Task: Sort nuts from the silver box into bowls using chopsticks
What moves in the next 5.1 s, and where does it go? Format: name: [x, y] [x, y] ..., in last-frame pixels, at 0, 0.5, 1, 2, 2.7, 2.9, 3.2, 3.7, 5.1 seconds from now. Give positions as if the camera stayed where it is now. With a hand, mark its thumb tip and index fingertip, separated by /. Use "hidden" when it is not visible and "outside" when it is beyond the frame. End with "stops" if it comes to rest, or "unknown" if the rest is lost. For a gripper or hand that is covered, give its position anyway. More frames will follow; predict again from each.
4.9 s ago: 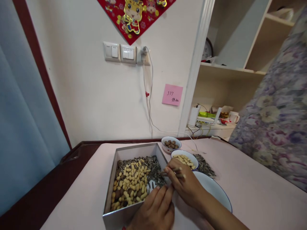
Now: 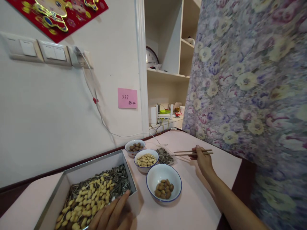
pair of wooden chopsticks: hidden [195, 154] [191, 149] [117, 172] [117, 175] [117, 175] [122, 172] [174, 141] [120, 165]
silver box of mixed nuts: hidden hidden [92, 202] [92, 210] stops

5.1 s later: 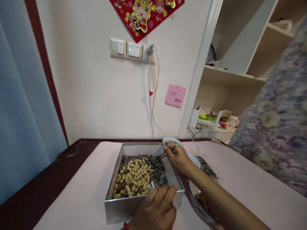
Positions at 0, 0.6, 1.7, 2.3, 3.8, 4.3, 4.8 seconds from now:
pair of wooden chopsticks: [167, 153] [235, 146] [165, 151] [168, 149] [234, 142] [221, 146] [176, 154]
silver box of mixed nuts: [140, 178] [140, 177] [143, 177] [149, 177] stops
left hand: [176, 207]/[171, 207] [175, 208]/[172, 204] [175, 203]/[172, 206] [156, 153]/[154, 144] [136, 142]/[133, 149] stops
right hand: [164, 146]/[167, 154] [231, 139]/[221, 145] [161, 145]/[164, 152] [163, 145]/[166, 152] [240, 135]/[233, 139] [225, 143]/[216, 143] [171, 149]/[175, 159]

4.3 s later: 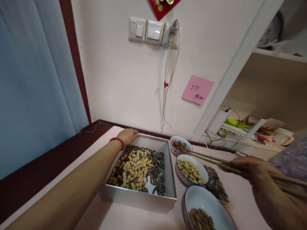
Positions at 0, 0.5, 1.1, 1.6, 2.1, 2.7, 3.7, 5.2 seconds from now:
pair of wooden chopsticks: [240, 169] [175, 158] hidden hidden hidden [179, 162] [174, 160] [299, 217]
left hand: [140, 133]/[137, 139] [140, 134]/[138, 139] [137, 127]/[137, 132] [108, 145]/[115, 144] [110, 179]/[119, 163] [111, 178]/[120, 166] [112, 177]/[120, 165] [110, 170]/[119, 163]
right hand: [248, 167]/[233, 163] [170, 151]/[173, 163] unknown

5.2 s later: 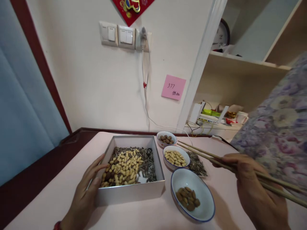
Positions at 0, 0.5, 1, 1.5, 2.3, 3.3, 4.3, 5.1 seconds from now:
pair of wooden chopsticks: [235, 167] [154, 151] [153, 149] [152, 149] [241, 161] [151, 147] hidden [153, 149]
right hand: [240, 162]/[225, 160] [149, 144]/[153, 154] [149, 142]/[151, 151] [148, 143]/[151, 152] [241, 150]/[228, 151] [149, 141]/[151, 148] unknown

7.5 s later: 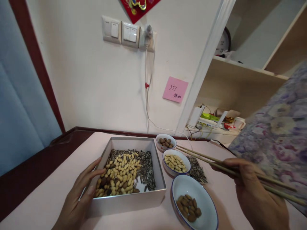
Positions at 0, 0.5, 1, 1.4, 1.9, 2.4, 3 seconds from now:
pair of wooden chopsticks: [235, 172] [159, 156] [154, 155] [157, 155] [220, 166] [231, 171] [158, 160]
right hand: [240, 163]/[226, 163] [157, 150]/[158, 159] [150, 149]/[152, 157] [155, 147]/[157, 158] [219, 159]/[209, 158] [228, 162]/[216, 160] [151, 155]/[154, 165]

